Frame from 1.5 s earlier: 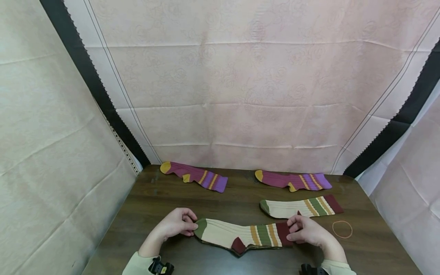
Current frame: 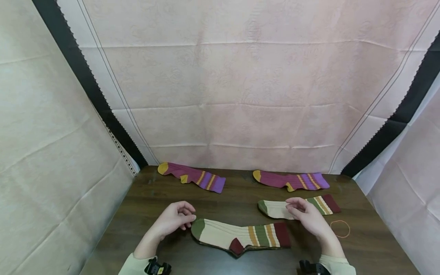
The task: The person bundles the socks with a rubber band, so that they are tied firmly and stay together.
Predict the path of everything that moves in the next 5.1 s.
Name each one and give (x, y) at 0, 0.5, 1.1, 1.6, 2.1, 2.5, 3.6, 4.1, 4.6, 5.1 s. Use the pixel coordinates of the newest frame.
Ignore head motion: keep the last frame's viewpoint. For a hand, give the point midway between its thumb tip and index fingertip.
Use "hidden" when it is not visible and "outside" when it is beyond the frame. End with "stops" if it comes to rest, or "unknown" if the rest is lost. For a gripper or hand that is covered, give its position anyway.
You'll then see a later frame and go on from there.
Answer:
cream sock with green and orange stripes: (283, 209) (283, 209) (283, 209) (283, 209) (296, 218) (295, 214) (295, 212) (297, 211) (297, 213) (297, 217)
left hand: (194, 214) (206, 207) (248, 208) (258, 209) (261, 206) stops
right hand: (284, 205) (281, 200) (295, 197) (321, 200) (331, 200) (330, 204) unknown

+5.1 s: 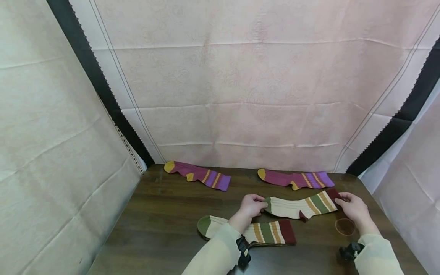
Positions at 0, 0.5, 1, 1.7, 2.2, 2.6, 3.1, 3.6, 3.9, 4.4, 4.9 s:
cream sock with green and orange stripes: (302, 208) (296, 202) (281, 196) (252, 209) (247, 224) (246, 227) (246, 230) stops
left hand: (266, 202) (258, 199) (239, 190) (209, 196) (204, 206) (204, 210) (204, 214) (204, 217) (204, 218) (203, 220) (202, 221)
right hand: (336, 196) (334, 190) (321, 187) (297, 204) (290, 215) (289, 217) (287, 220) (285, 223) (287, 225) (287, 229) (290, 229)

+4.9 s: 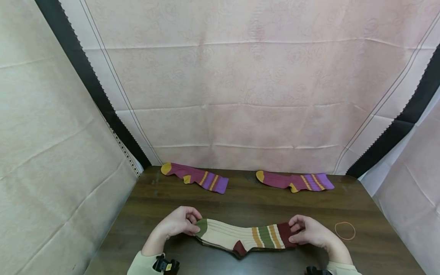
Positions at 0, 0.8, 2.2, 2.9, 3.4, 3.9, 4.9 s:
purple sock with yellow toe and stripes: (195, 175) (195, 175) (195, 175) (195, 175) (195, 175) (193, 172) (211, 189)
left hand: (199, 225) (199, 228) (200, 225) (199, 218) (199, 186) (205, 183) (217, 197)
right hand: (289, 234) (288, 234) (285, 229) (286, 223) (264, 199) (243, 200) (244, 193)

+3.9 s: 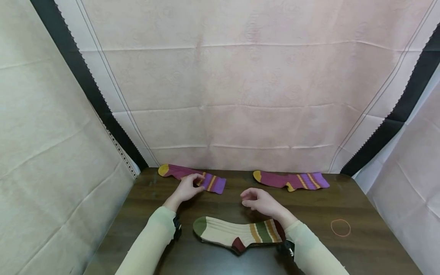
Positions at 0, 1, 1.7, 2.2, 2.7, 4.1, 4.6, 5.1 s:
purple sock with yellow toe and stripes: (191, 173) (209, 189) (210, 189) (211, 190) (211, 190) stops
left hand: (203, 183) (215, 197) (216, 198) (215, 198) (215, 198) (176, 175) (177, 179) (176, 183)

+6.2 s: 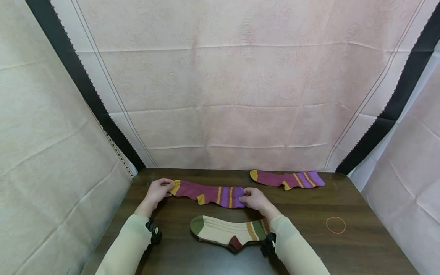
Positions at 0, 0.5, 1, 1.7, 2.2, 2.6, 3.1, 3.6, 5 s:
purple sock with yellow toe and stripes: (209, 193) (214, 192) (221, 192) (230, 208) (235, 217) (237, 225) (238, 228) stops
left hand: (172, 183) (175, 181) (179, 182) (184, 195) (189, 201) (193, 208) (194, 211) (196, 213) (196, 219)
right hand: (239, 197) (247, 189) (260, 188) (271, 201) (278, 208) (280, 212) (281, 215) (281, 217) (279, 222)

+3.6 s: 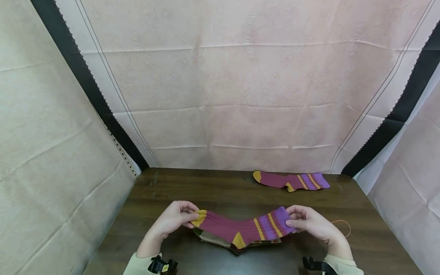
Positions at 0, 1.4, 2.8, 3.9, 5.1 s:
purple sock with yellow toe and stripes: (291, 180) (291, 180) (291, 180) (290, 179) (265, 194)
left hand: (198, 214) (198, 219) (195, 221) (191, 212) (207, 200)
right hand: (284, 219) (281, 224) (285, 225) (277, 181) (259, 201)

